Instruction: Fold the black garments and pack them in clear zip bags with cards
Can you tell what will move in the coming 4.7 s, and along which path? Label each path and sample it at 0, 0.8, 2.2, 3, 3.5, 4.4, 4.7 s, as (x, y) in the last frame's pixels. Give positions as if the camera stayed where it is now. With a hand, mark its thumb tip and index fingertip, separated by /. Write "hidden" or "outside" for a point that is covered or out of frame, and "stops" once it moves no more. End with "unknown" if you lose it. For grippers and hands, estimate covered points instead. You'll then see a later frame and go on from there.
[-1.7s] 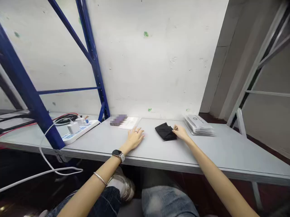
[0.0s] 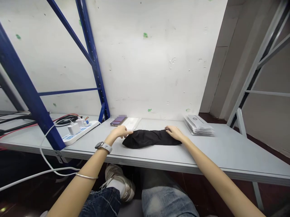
black garment: (152, 138) (157, 132) (158, 128) (165, 124) stops
clear zip bag with card: (198, 122) (198, 122) (198, 122) (187, 114) (151, 132) (147, 131) (148, 132)
left hand: (134, 133)/(127, 136) (132, 131)/(134, 129) (142, 137)/(143, 132) (142, 134)/(143, 126) (146, 136)/(148, 129) (150, 137)/(150, 139) (137, 137)/(139, 139)
right hand: (167, 130)/(164, 129) (183, 123)/(180, 122) (164, 130)/(162, 126) (193, 117)/(189, 113) (157, 139)/(156, 137) (158, 138)/(158, 141) (162, 137)/(161, 139)

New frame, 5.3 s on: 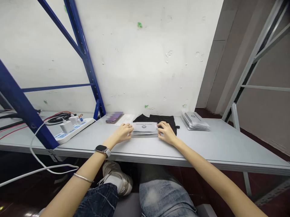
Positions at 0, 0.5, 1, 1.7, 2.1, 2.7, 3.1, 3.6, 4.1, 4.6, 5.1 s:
black garment: hidden hidden hidden (153, 131) (146, 135) (146, 141) (146, 141) (150, 135) (145, 141) (147, 138) (139, 141)
clear zip bag with card: (145, 128) (145, 128) (148, 127) (147, 128) (127, 120) (123, 123) (125, 120) stops
left hand: (129, 133)/(130, 135) (135, 134)/(133, 135) (142, 129)/(142, 132) (137, 129)/(145, 128) (114, 121)/(121, 117) (124, 132)/(124, 133) (123, 131)/(122, 129) (142, 121)/(143, 124) (143, 144)/(148, 129) (147, 137)/(145, 137) (115, 132)/(122, 131)
right hand: (160, 133)/(159, 135) (158, 136)/(157, 135) (149, 132)/(146, 130) (156, 129)/(150, 128) (158, 133)/(152, 133) (156, 132)/(150, 133) (150, 133)/(153, 133) (154, 123)/(153, 122) (157, 135)/(150, 127) (159, 134)/(153, 126) (158, 132)/(156, 129)

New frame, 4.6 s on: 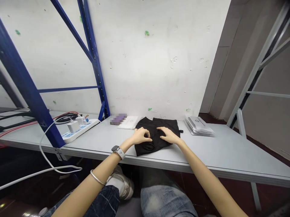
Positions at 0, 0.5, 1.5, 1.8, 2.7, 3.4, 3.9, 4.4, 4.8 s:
black garment: (152, 141) (144, 143) (158, 127) (166, 102) (162, 127) stops
clear zip bag with card: (198, 124) (198, 124) (198, 124) (198, 124) (198, 122) (145, 123) (141, 134) (141, 135) (142, 137)
left hand: (150, 139)/(149, 140) (120, 133)/(126, 132) (136, 115)/(134, 116) (144, 101)/(147, 100) (130, 135)/(134, 135) (145, 133)/(148, 123) (150, 141)/(149, 136) (151, 143)/(152, 145) (132, 143)/(133, 145)
right hand: (162, 137)/(156, 129) (161, 135)/(159, 132) (183, 112)/(187, 115) (186, 99)/(187, 98) (194, 128)/(193, 127) (155, 130)/(152, 132) (152, 140)/(153, 142) (154, 142)/(154, 145) (158, 144)/(157, 148)

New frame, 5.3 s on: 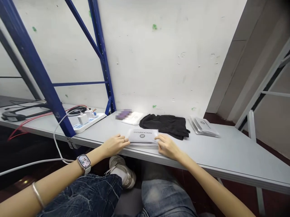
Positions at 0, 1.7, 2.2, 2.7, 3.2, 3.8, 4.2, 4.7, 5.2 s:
black garment: hidden (145, 138) (150, 139) (170, 121) (169, 124) (162, 134) (159, 132) (157, 134) (154, 136)
clear zip bag with card: (143, 137) (144, 137) (142, 143) (145, 138) (139, 126) (134, 116) (136, 115) stops
left hand: (125, 142)/(126, 145) (141, 140)/(138, 136) (131, 139)/(140, 136) (129, 140)/(137, 139) unknown
right hand: (161, 145)/(158, 148) (149, 138)/(147, 137) (160, 139)/(155, 139) (175, 122)/(176, 122) (174, 124)/(176, 124) (164, 128)/(163, 127) (159, 128)/(157, 125) (163, 132)/(156, 132) (172, 137)/(167, 139)

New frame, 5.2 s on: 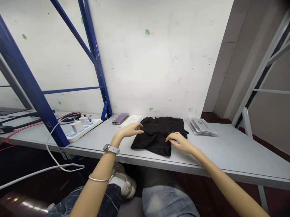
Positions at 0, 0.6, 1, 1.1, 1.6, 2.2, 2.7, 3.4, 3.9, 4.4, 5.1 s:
black garment: (153, 141) (153, 141) (161, 143) (167, 139) (172, 100) (166, 127) stops
clear zip bag with card: (201, 125) (201, 125) (201, 125) (201, 125) (201, 125) (201, 125) (200, 124) (199, 114) (149, 125) (150, 126) (151, 129)
left hand: (143, 133)/(143, 129) (136, 127)/(134, 129) (129, 128)/(125, 130) (131, 123)/(127, 125) (139, 100)/(141, 99) (141, 126)/(144, 123) (148, 134)/(148, 131) (150, 131)/(151, 123) (148, 124)/(151, 122) (156, 137)/(156, 138) (134, 132)/(135, 134)
right hand: (171, 140)/(166, 143) (169, 137)/(170, 137) (194, 135)/(194, 135) (198, 128)/(198, 128) (191, 92)/(193, 91) (196, 130)/(195, 126) (198, 129)/(199, 128) (203, 114)/(203, 119) (153, 127)/(151, 128) (157, 138)/(155, 139) (165, 136)/(163, 139)

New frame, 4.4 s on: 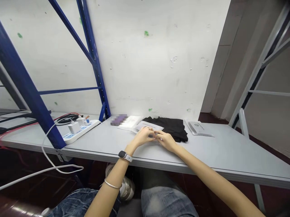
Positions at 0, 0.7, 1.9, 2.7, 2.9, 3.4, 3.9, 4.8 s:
black garment: hidden hidden hidden hidden (161, 134) (163, 131) (154, 147) (158, 137)
clear zip bag with card: (149, 127) (150, 129) (152, 130) (161, 132) (161, 128) (155, 124) (130, 123) (131, 121)
left hand: (155, 138)/(155, 139) (133, 133)/(134, 135) (141, 132)/(141, 133) (160, 143)/(161, 136) (157, 147)/(162, 128) (143, 128)/(152, 125) (123, 130)/(126, 123) (143, 127)/(142, 130)
right hand: (156, 139)/(154, 140) (164, 137)/(163, 140) (160, 138)/(157, 138) (165, 134)/(161, 133) (168, 131)/(163, 129) (171, 129)/(165, 127) (164, 140)/(156, 141) (168, 134)/(159, 132)

